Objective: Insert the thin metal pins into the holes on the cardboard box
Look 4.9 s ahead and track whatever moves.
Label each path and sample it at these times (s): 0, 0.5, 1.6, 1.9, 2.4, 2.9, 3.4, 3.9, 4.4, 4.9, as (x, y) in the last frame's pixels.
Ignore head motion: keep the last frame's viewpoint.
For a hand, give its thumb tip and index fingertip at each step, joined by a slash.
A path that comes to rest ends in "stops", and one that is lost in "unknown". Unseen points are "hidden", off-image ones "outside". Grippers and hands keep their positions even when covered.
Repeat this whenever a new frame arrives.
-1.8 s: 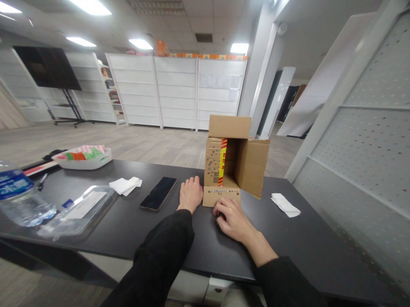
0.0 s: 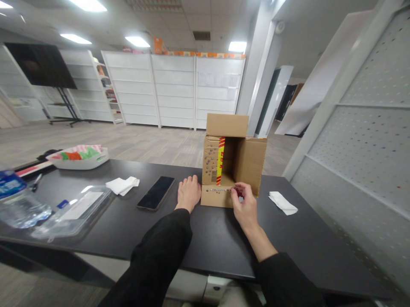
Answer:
right hand: (233, 190)/(235, 186) (233, 189)/(233, 187) (232, 190)/(228, 188) (234, 190)/(230, 187) (234, 192)/(230, 190) (232, 194)/(228, 192) (232, 195)/(228, 193) (230, 196)/(226, 194) (218, 197)/(213, 193) (212, 193)/(209, 189)

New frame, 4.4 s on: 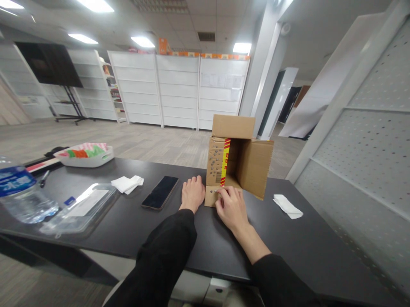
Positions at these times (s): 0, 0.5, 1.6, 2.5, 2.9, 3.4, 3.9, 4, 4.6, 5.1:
right hand: (222, 198)/(217, 194) (216, 195)/(213, 190) (216, 195)/(215, 192) (217, 192)/(215, 191) (219, 193)/(217, 193) (219, 202)/(216, 202) (212, 209)/(209, 211) (212, 210)/(209, 212) (212, 221)/(206, 223) (212, 223)/(207, 226)

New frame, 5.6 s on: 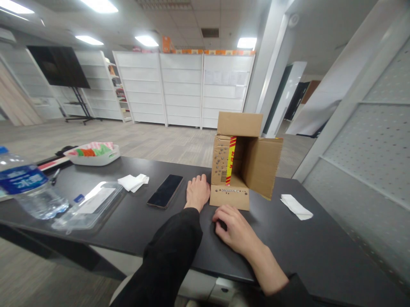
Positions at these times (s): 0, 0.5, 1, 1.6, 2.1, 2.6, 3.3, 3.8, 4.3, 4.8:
thin metal pin: hidden hidden hidden hidden hidden (223, 192) (219, 213) (219, 214) (218, 213) hidden
right hand: (220, 223)/(214, 225) (222, 217)/(218, 219) (233, 199)/(229, 196) (225, 194)/(223, 192) (226, 193)/(223, 192) (226, 192)/(224, 192) (225, 217)/(223, 221) (224, 221)/(220, 224) (222, 225)/(216, 226) (221, 224)/(214, 224)

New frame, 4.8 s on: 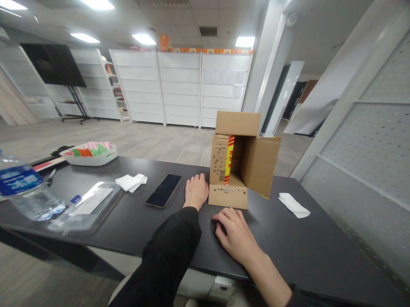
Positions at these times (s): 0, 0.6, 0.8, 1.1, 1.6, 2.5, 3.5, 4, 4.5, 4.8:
thin metal pin: hidden hidden hidden hidden hidden hidden hidden (224, 188) (221, 208) (219, 215)
right hand: (220, 223)/(213, 223) (219, 222)/(213, 223) (219, 222)/(213, 223) (219, 220)/(214, 220) (226, 202)/(222, 193) (224, 197)/(222, 193) (226, 192)/(223, 190) (226, 191)/(224, 191) (226, 215)/(225, 217) (226, 222)/(223, 224)

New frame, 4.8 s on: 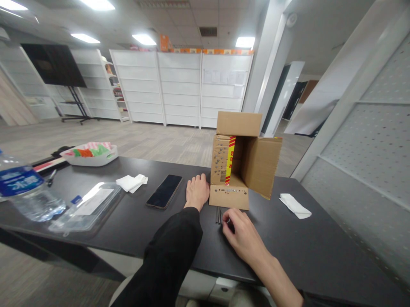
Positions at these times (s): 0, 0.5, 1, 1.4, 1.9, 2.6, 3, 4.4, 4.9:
right hand: (227, 223)/(225, 225) (226, 225)/(222, 228) (227, 226)/(221, 227) (221, 225)/(213, 220) (220, 223)/(215, 222) (222, 223)/(216, 222) (222, 223)/(216, 222) (229, 194)/(226, 192) (229, 191)/(226, 190)

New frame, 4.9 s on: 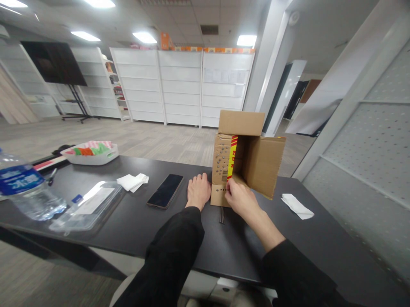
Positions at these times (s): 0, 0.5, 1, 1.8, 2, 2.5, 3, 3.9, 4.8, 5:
thin metal pin: hidden (229, 190) (226, 216) stops
right hand: (231, 191)/(227, 190) (233, 194)/(231, 193) (233, 221)/(232, 224) (229, 227)/(227, 230) (230, 227)/(226, 229) (229, 226)/(220, 221) (227, 225)/(218, 219) (232, 214)/(224, 208) (233, 195)/(229, 191) (233, 193)/(229, 189)

